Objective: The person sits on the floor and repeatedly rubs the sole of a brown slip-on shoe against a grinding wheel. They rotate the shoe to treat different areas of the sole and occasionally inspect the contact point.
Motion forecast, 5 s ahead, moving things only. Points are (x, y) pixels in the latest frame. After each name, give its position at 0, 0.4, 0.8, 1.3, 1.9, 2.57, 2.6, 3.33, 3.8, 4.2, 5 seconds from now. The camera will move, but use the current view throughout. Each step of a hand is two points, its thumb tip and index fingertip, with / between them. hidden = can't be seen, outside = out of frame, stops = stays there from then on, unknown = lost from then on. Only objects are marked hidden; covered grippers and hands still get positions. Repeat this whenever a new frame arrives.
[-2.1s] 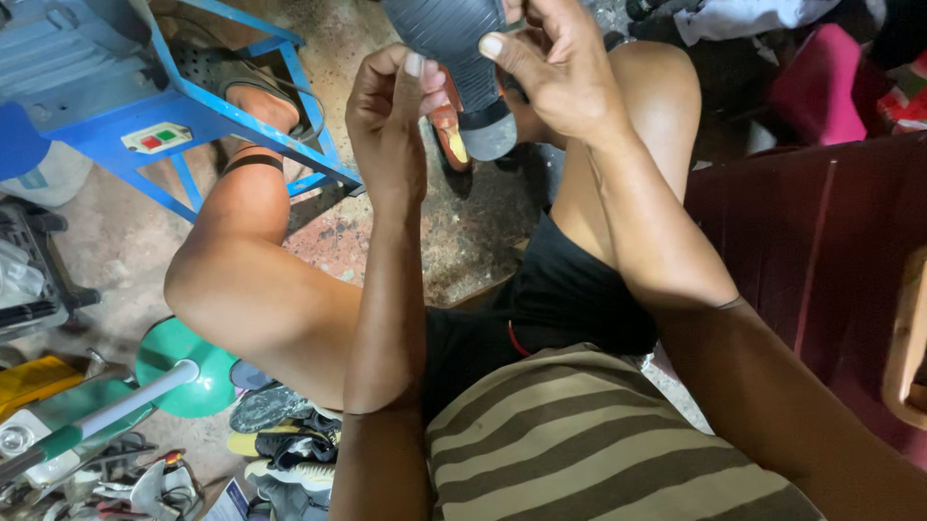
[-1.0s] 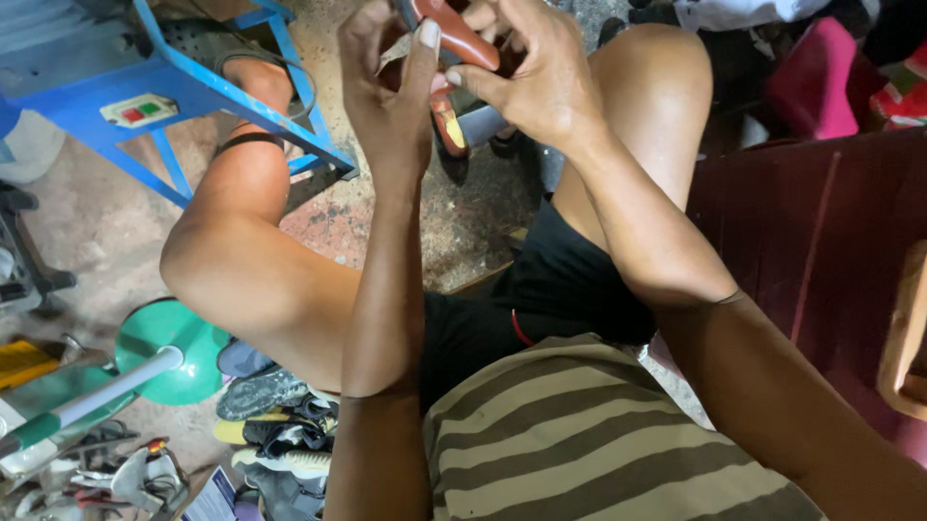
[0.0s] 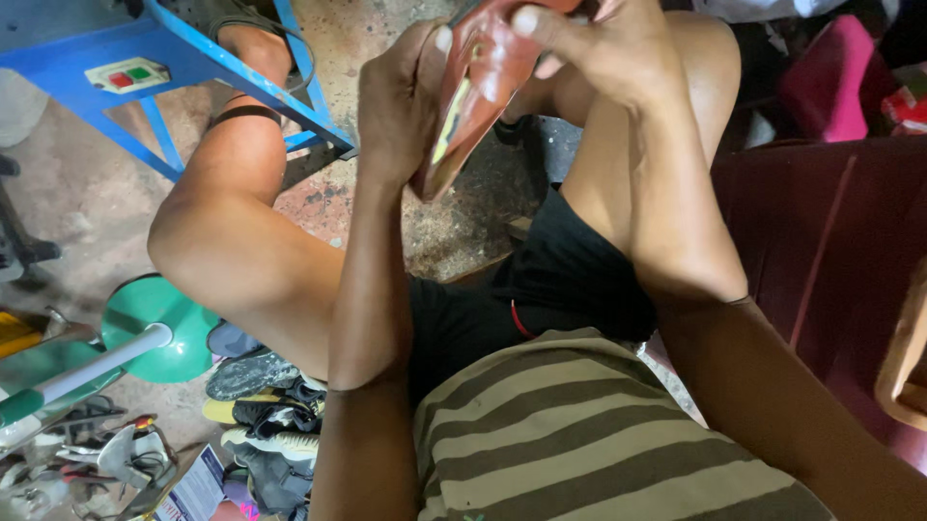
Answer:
brown leather slip-on shoe: (478, 80) (484, 39) (454, 37) (430, 51) (426, 41) (438, 44) (442, 44) (458, 66) (431, 59) (421, 3) outside
left hand: (447, 29)/(452, 39) (326, 46)/(349, 96) (421, 45)/(428, 46) (412, 42)/(391, 41) (440, 63)/(415, 29) (426, 61)/(429, 42) (427, 59)/(428, 41) (451, 42)/(446, 35) outside/(404, 16) outside outside
right hand: (527, 6)/outside (556, 12)/outside (518, 59)/(529, 33) (497, 111)/(498, 69) (466, 94)/(465, 38) (461, 90)/(478, 42) (464, 86)/(478, 42) (485, 48)/(463, 44) (426, 50)/(415, 46) outside outside

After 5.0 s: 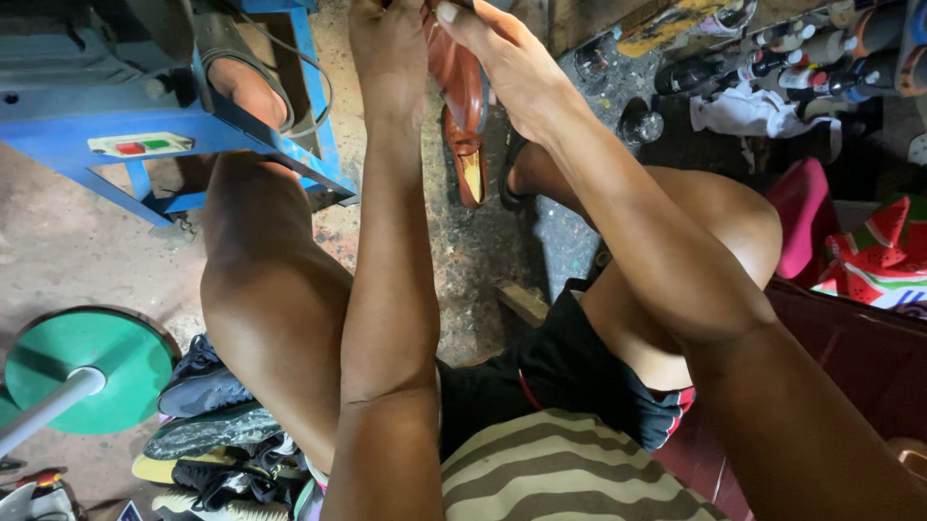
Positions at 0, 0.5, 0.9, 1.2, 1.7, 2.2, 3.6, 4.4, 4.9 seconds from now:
left hand: outside/(423, 2) outside/(437, 2) (418, 3)/outside (401, 12)/(449, 15) outside/(425, 5) outside outside/(416, 1) outside/(428, 7) outside/(432, 11)
right hand: (449, 17)/(437, 25) (458, 21)/(445, 26) (436, 81)/(471, 22) (411, 126)/(479, 34) (438, 61)/(455, 23) (443, 24)/(426, 19) (449, 26)/(430, 28) (455, 31)/(435, 19) (450, 53)/(432, 26)

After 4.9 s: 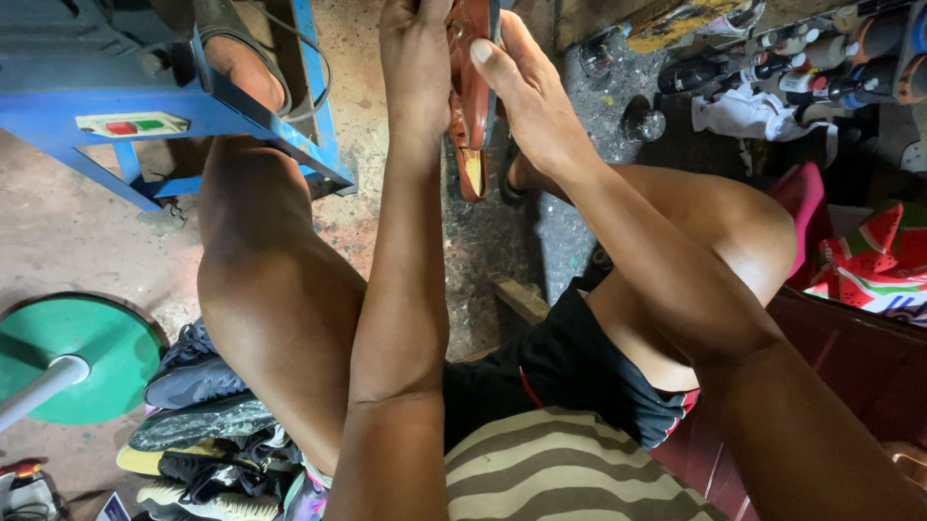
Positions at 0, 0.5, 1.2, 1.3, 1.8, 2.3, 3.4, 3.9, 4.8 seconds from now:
brown leather slip-on shoe: (472, 51) (483, 50) (485, 64) (488, 66) (487, 75) (477, 65) stops
left hand: outside/(457, 6) (444, 8)/outside (445, 25)/(460, 8) (456, 23)/(467, 16) (478, 27)/(491, 42) (438, 18)/(468, 17) (443, 24)/(463, 17) (443, 18)/(438, 18) outside
right hand: (479, 50)/(460, 21) (456, 88)/(510, 1) (494, 44)/(515, 22) (491, 39)/(497, 25) (495, 44)/(486, 51) (467, 82)/(490, 30) (465, 82)/(490, 13) (490, 47)/(477, 46) (471, 46)/(450, 35)

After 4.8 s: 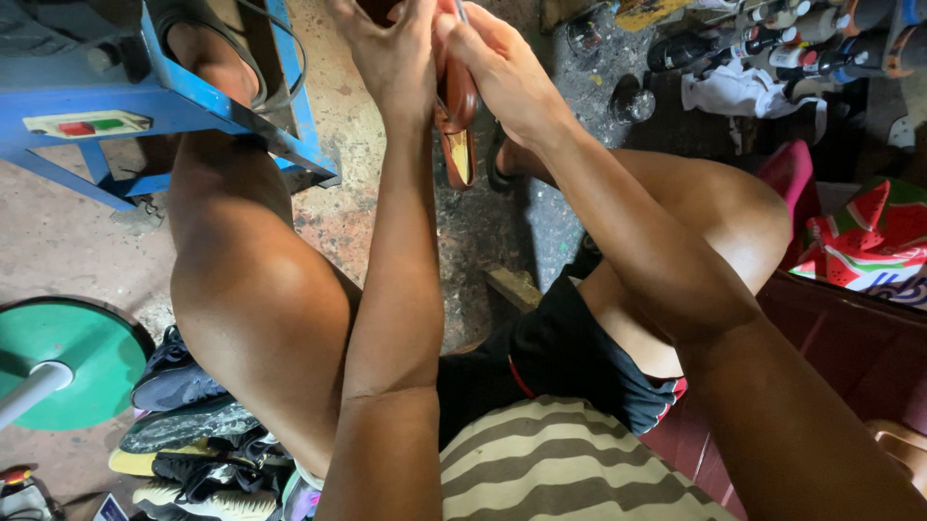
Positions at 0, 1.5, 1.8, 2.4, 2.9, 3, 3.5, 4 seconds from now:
right hand: (448, 31)/(424, 19) (448, 8)/(431, 17) (451, 16)/(431, 11) (446, 21)/(426, 2) (452, 18)/outside (452, 23)/(431, 4) (460, 40)/outside (424, 120)/(468, 16)

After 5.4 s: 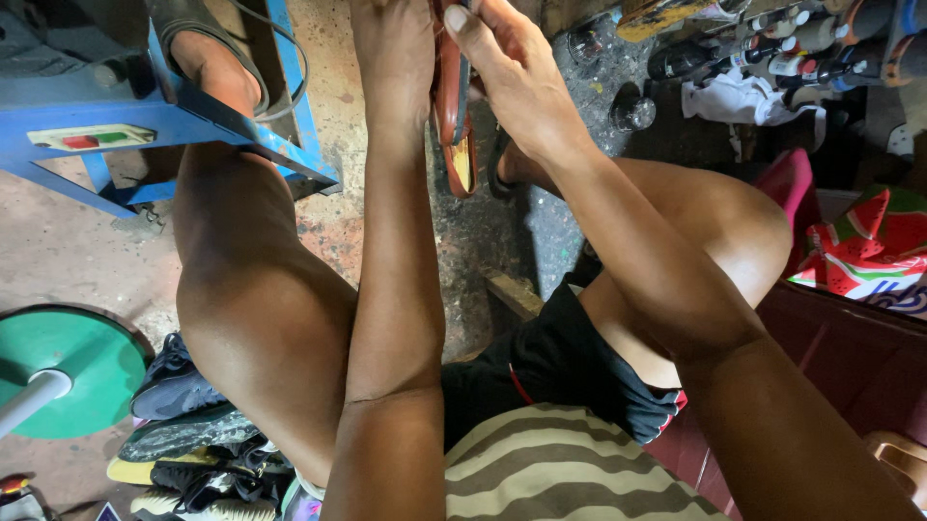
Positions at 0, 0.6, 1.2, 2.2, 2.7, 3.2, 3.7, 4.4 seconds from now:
brown leather slip-on shoe: (453, 61) (457, 63) (457, 60) (461, 90) (465, 95) (471, 83) (460, 68) (452, 58)
left hand: outside outside outside (422, 26)/(474, 27) (423, 35)/(476, 42) (429, 27)/(468, 27) outside outside
right hand: (456, 18)/(439, 23) (463, 19)/(440, 11) (472, 16)/(452, 4) (454, 122)/(481, 55) (459, 135)/(498, 61) (462, 94)/(490, 45) (472, 37)/(462, 22) (469, 0)/(451, 20)

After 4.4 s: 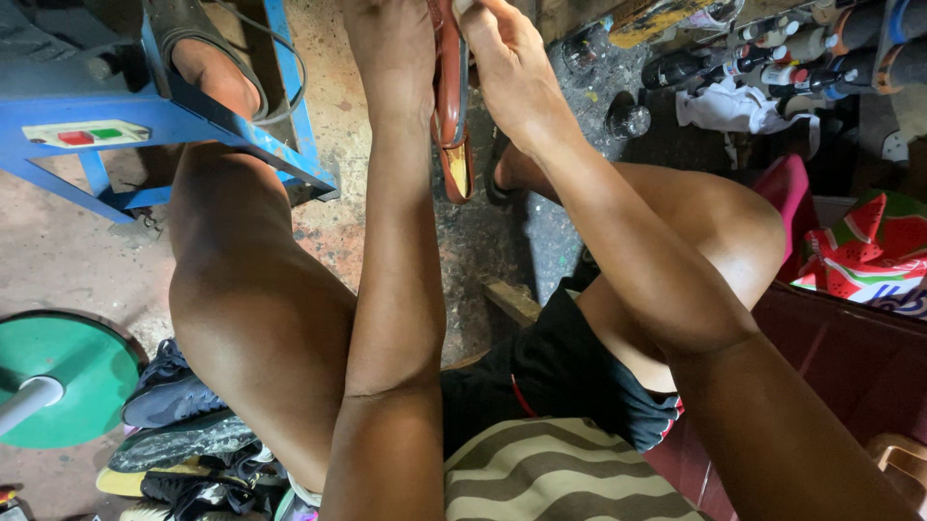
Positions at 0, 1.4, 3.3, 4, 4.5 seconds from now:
brown leather slip-on shoe: (449, 61) (444, 56) (460, 48) (467, 48) (476, 49)
right hand: (465, 4)/(448, 23) (439, 65)/(455, 18) (452, 20)/(440, 20) (453, 49)/(456, 28) (449, 62)/(471, 10)

